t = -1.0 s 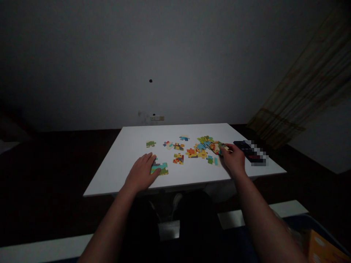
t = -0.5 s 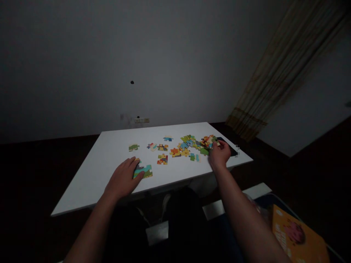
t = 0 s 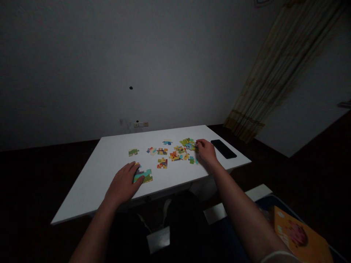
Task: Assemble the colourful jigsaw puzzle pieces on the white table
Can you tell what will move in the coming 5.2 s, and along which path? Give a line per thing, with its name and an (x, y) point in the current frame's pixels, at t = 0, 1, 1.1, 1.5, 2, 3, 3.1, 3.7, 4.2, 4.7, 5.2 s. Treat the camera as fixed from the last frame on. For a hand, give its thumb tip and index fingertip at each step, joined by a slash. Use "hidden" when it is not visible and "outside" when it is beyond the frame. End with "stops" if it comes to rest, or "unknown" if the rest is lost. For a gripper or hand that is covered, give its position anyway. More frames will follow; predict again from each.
grey, teal and yellow puzzle piece: hidden hidden hidden (200, 146) (202, 146) (183, 144) (170, 153) (146, 165) (144, 168) stops
left hand: (142, 176)/(140, 166) (141, 175)/(139, 166) (141, 175)/(138, 166) (142, 175)/(139, 166) (142, 178)/(140, 167) (126, 175)/(132, 166) (127, 175)/(132, 167) (133, 175)/(137, 169) (137, 176)/(138, 174) stops
right hand: (198, 144)/(195, 142) (202, 144)/(204, 141) (200, 146)/(202, 144) (198, 147)/(200, 145) (200, 146)/(201, 145) (184, 141)/(187, 138) (172, 149)/(174, 144) (150, 161)/(144, 152) (146, 164)/(142, 160) (145, 166)/(142, 167) (144, 167)/(143, 167)

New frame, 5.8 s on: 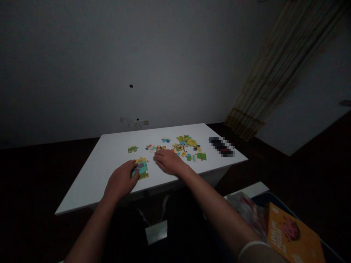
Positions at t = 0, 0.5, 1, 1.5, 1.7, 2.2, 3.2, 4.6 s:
yellow puzzle piece: hidden hidden hidden (203, 147) (200, 147) (197, 148) (161, 145) (171, 151)
right hand: (156, 162)/(155, 161) (200, 149)/(202, 147) (195, 148)/(199, 147) (201, 147)/(201, 145) (203, 146)/(200, 143) (198, 148)/(196, 147) (166, 145)/(165, 142) (172, 147)/(169, 146)

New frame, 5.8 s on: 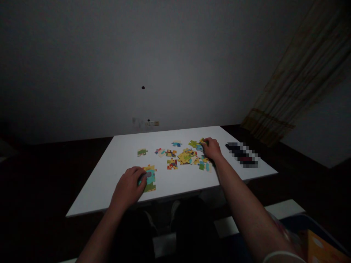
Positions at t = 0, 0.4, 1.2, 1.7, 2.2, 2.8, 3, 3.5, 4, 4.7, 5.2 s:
yellow and lime puzzle piece: hidden hidden (188, 154) (186, 153) (186, 152) (181, 152) stops
orange and yellow puzzle piece: hidden hidden hidden hidden hidden hidden (194, 155) (198, 147) (202, 145) (195, 154) (195, 154)
right hand: (204, 143)/(204, 141) (200, 145)/(202, 144) (192, 160)/(189, 151) (191, 153)/(190, 152) (190, 156)/(190, 149) (199, 146)/(199, 143) (192, 154)/(192, 150) (194, 149)/(195, 145) (201, 143)/(202, 145) (200, 144)/(199, 145) (201, 147)/(200, 148)

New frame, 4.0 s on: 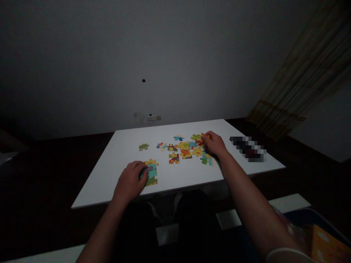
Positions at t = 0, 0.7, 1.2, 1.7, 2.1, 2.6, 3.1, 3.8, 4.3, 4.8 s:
orange and yellow puzzle piece: (204, 139) (197, 148) (197, 148) (197, 148) (197, 148) hidden hidden hidden hidden hidden
green and blue puzzle piece: hidden hidden hidden (202, 142) (208, 136) (198, 148) (198, 151) stops
right hand: (203, 136)/(204, 139) (202, 138)/(201, 139) (203, 141)/(202, 142) (199, 143)/(202, 138) (208, 135)/(209, 130) (199, 140)/(200, 143) (200, 142)/(200, 137) (206, 138)/(205, 135) (194, 140)/(193, 132) (199, 137)/(197, 138)

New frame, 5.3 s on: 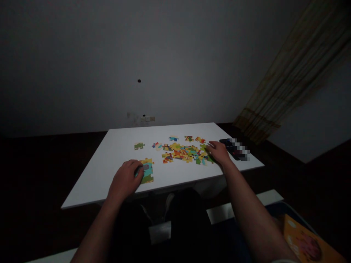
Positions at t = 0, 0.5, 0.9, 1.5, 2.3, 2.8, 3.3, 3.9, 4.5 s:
green and teal puzzle piece: hidden hidden (203, 156) (192, 154) (200, 147) (203, 145) (197, 147) stops
left hand: (142, 168)/(143, 167) (143, 168)/(142, 167) (142, 168)/(142, 167) (142, 169)/(143, 168) (143, 169)/(144, 168) (142, 169)/(143, 168) (141, 168)/(143, 165) (148, 173)/(148, 161) (149, 173)/(148, 161)
right hand: (207, 147)/(208, 144) (209, 145)/(210, 141) (210, 150)/(206, 147) (191, 155)/(187, 151) (202, 151)/(197, 144) (207, 146)/(203, 145) (194, 153)/(199, 152) (196, 153)/(199, 152) (198, 152)/(199, 152)

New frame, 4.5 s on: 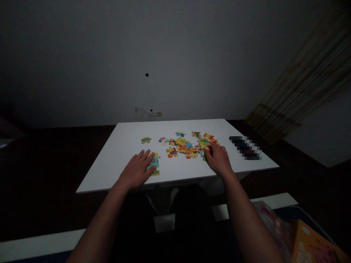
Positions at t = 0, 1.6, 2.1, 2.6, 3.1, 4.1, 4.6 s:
dark green corner puzzle piece: hidden (206, 157) (211, 155) (216, 156) (221, 157) (225, 151) (218, 150)
right hand: (205, 149)/(206, 149) (206, 149)/(206, 150) (214, 149)/(209, 148) unknown

